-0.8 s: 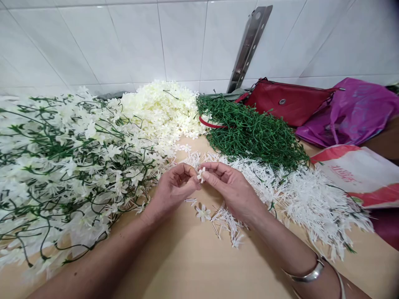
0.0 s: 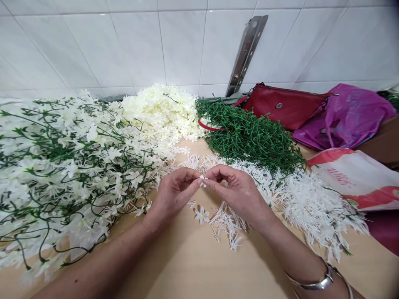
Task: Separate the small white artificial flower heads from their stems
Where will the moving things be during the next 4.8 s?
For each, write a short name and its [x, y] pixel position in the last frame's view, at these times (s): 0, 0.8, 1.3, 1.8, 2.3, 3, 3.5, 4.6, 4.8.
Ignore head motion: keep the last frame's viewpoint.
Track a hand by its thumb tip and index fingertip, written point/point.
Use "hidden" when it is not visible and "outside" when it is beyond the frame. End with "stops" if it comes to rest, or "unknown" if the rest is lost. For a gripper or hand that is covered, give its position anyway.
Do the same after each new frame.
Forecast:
right hand: [204, 179]/[204, 182] [203, 178]/[198, 182] [201, 179]/[198, 183] [203, 179]/[197, 180] [203, 179]/[197, 179] [202, 178]/[197, 180] [202, 178]/[195, 177] [203, 179]/[193, 175] [202, 179]/[191, 174]

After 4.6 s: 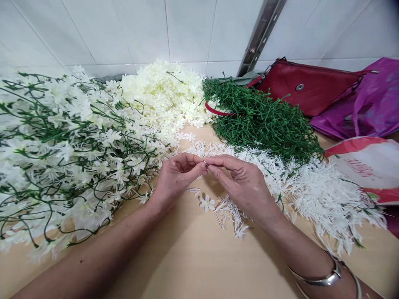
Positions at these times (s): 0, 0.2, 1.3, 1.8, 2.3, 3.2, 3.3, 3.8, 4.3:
left hand: [210, 163]/[206, 166] [210, 163]/[205, 166] [205, 164]/[202, 165] [205, 164]/[202, 166] [209, 165]/[205, 165] [211, 163]/[204, 162] stops
right hand: [210, 167]/[199, 162] [209, 167]/[197, 161] [207, 169]/[195, 161] [207, 169]/[194, 160] [207, 164]/[204, 160] [213, 159]/[214, 159] [213, 159]/[215, 159] [212, 165]/[206, 167] [213, 165]/[212, 163]

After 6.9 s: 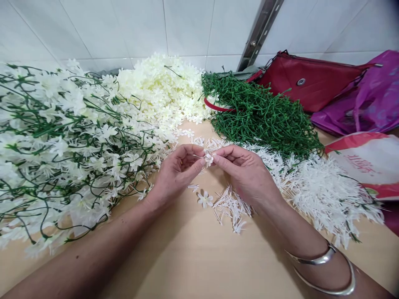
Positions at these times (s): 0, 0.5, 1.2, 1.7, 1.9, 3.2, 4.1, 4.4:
left hand: [208, 161]/[204, 155] [212, 163]/[206, 164] [212, 161]/[209, 164] [212, 163]/[209, 162] [214, 164]/[208, 163] [209, 168]/[202, 167] stops
right hand: [210, 157]/[213, 156] [210, 157]/[210, 158] [212, 160]/[208, 163] [209, 162]/[206, 163] [209, 163]/[205, 164] [204, 164]/[203, 162] [206, 167]/[207, 167] [206, 166]/[207, 168]

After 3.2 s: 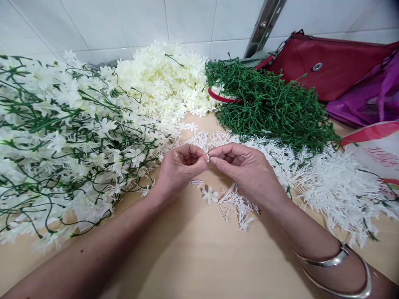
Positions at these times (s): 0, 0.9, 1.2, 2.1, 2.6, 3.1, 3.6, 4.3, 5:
left hand: [214, 163]/[206, 162] [212, 159]/[209, 162] [213, 163]/[208, 163] [215, 163]/[209, 162] [217, 163]/[210, 161] [215, 159]/[213, 162] [217, 154]/[214, 154] [213, 153]/[210, 156] [213, 152]/[206, 155]
right hand: [209, 159]/[208, 157] [211, 162]/[212, 162] [211, 161]/[212, 163] [210, 162]/[214, 162] [211, 160]/[215, 163] [212, 157]/[218, 160] [213, 151]/[213, 143] [212, 155]/[215, 156] [213, 153]/[217, 149]

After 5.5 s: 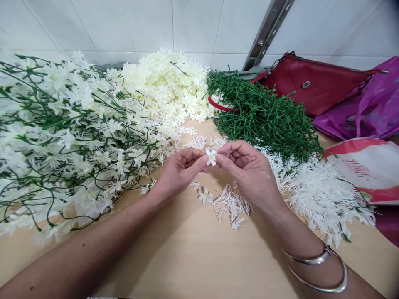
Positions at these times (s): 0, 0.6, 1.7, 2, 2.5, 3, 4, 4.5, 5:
left hand: [213, 158]/[210, 161] [213, 160]/[211, 168] [211, 162]/[209, 166] [208, 162]/[207, 166] [206, 167]/[210, 170] [208, 165]/[209, 168] [212, 164]/[210, 166] [210, 167]/[207, 167] [210, 165]/[208, 164]
right hand: [214, 156]/[218, 154] [214, 160]/[208, 161] [213, 161]/[208, 165] [212, 162]/[206, 165] [211, 165]/[210, 167] stops

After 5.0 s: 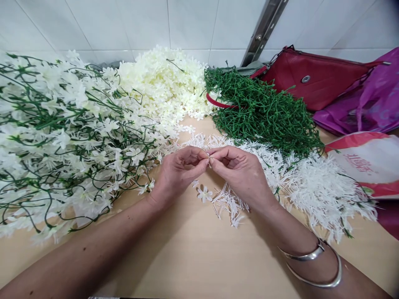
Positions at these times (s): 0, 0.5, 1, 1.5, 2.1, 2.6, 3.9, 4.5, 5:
left hand: [209, 163]/[207, 161] [205, 165]/[206, 165] [203, 165]/[206, 165] [204, 163]/[203, 163] [207, 161]/[207, 160] [205, 164]/[205, 164] [209, 157]/[207, 158] [211, 159]/[208, 157] [212, 161]/[208, 153]
right hand: [208, 160]/[208, 163] [208, 165]/[208, 167] [208, 164]/[208, 166] [206, 159]/[210, 163] [210, 158]/[207, 162] [209, 161]/[206, 166] [210, 156]/[215, 159] [210, 152]/[211, 158] [211, 152]/[213, 155]

